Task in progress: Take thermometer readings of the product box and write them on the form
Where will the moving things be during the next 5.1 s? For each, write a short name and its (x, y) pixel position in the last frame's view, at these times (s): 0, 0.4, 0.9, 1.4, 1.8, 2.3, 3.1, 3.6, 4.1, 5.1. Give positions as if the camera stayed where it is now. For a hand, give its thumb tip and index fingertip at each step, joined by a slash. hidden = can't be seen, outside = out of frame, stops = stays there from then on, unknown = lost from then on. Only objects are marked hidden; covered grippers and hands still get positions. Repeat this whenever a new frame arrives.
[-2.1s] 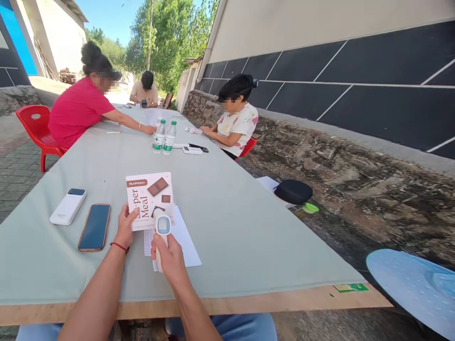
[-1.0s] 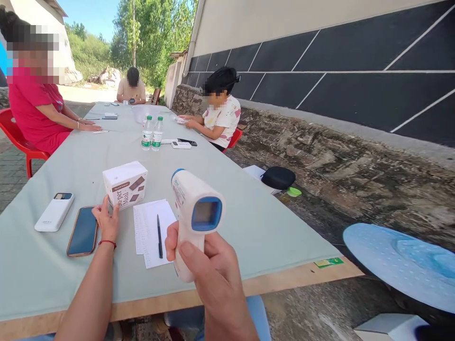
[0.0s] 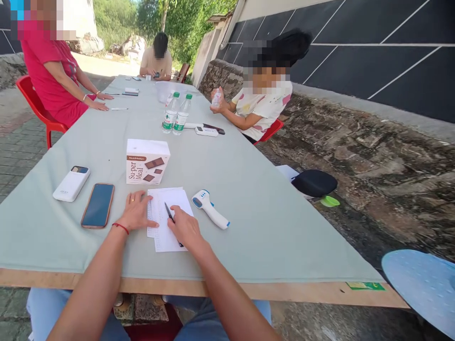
white Super Meal product box: (147, 162) (147, 162) (147, 162) (147, 162) (147, 162) (147, 162) (147, 162) (147, 162) (147, 162) (152, 176)
white and blue infrared thermometer: (210, 208) (210, 208) (210, 208) (210, 208) (210, 208) (210, 208) (210, 208) (210, 208) (210, 208) (196, 203)
black pen: (173, 224) (179, 221) (190, 231) (183, 229) (183, 229) (185, 230) (186, 230) (187, 230) (194, 233) (165, 220)
left hand: (157, 227)/(153, 200) (157, 228)/(158, 209) stops
right hand: (171, 219)/(168, 211) (179, 223)/(177, 213) (170, 228)/(168, 227) (168, 228)/(167, 231) (168, 229)/(167, 232) (169, 228)/(168, 232) (171, 228)/(169, 231) (171, 229)/(170, 231) (178, 224)/(176, 226) (191, 212)/(196, 202)

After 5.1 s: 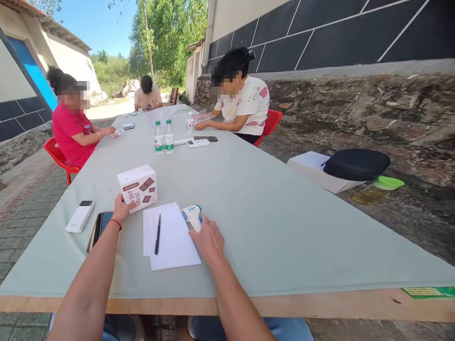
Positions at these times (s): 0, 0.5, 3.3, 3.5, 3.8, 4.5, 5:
white Super Meal product box: (144, 201) (143, 209) hidden (138, 192) stops
white and blue infrared thermometer: (194, 220) (167, 219) (199, 229) stops
black pen: (158, 234) (158, 234) (162, 233) (169, 235) (182, 228) (191, 239) (185, 246)
right hand: (194, 229)/(198, 218) (161, 232)/(164, 219) (159, 229)/(162, 223) (170, 232)/(164, 221) (177, 229)/(179, 221) (171, 239)/(172, 239) (168, 249)/(170, 252)

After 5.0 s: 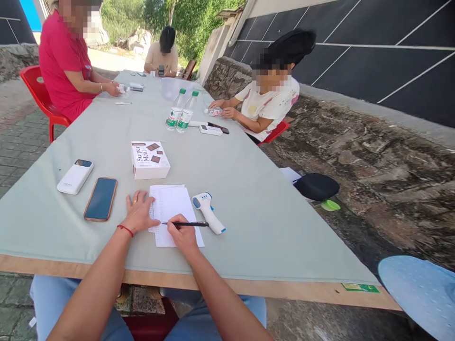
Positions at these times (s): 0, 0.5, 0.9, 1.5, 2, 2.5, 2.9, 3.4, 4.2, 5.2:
white Super Meal product box: (150, 160) (150, 160) (150, 160) (150, 160) (150, 160) (150, 160) (150, 160) (151, 155) (154, 174) (158, 170)
white and blue infrared thermometer: (208, 212) (208, 212) (208, 212) (208, 212) (208, 212) (208, 212) (208, 212) (208, 212) (197, 190) (169, 203)
black pen: (186, 224) (186, 225) (187, 225) (188, 224) (188, 224) (188, 224) (198, 233) (179, 223) (168, 216) (168, 216)
left hand: (158, 224)/(156, 203) (158, 225)/(154, 203) (158, 225)/(155, 203) (158, 225)/(154, 203) (158, 225)/(155, 203) (158, 224)/(155, 204) (155, 200)/(144, 190) (144, 162)/(136, 160) (142, 189)/(135, 179) (147, 186)/(141, 174)
right hand: (170, 224)/(171, 227) (170, 224)/(171, 228) (171, 224)/(171, 228) (172, 225)/(172, 228) (172, 225)/(173, 228) (173, 224)/(174, 227) (187, 214)/(183, 210) (182, 212)/(182, 197) (192, 199)/(190, 193) (163, 206)/(159, 213)

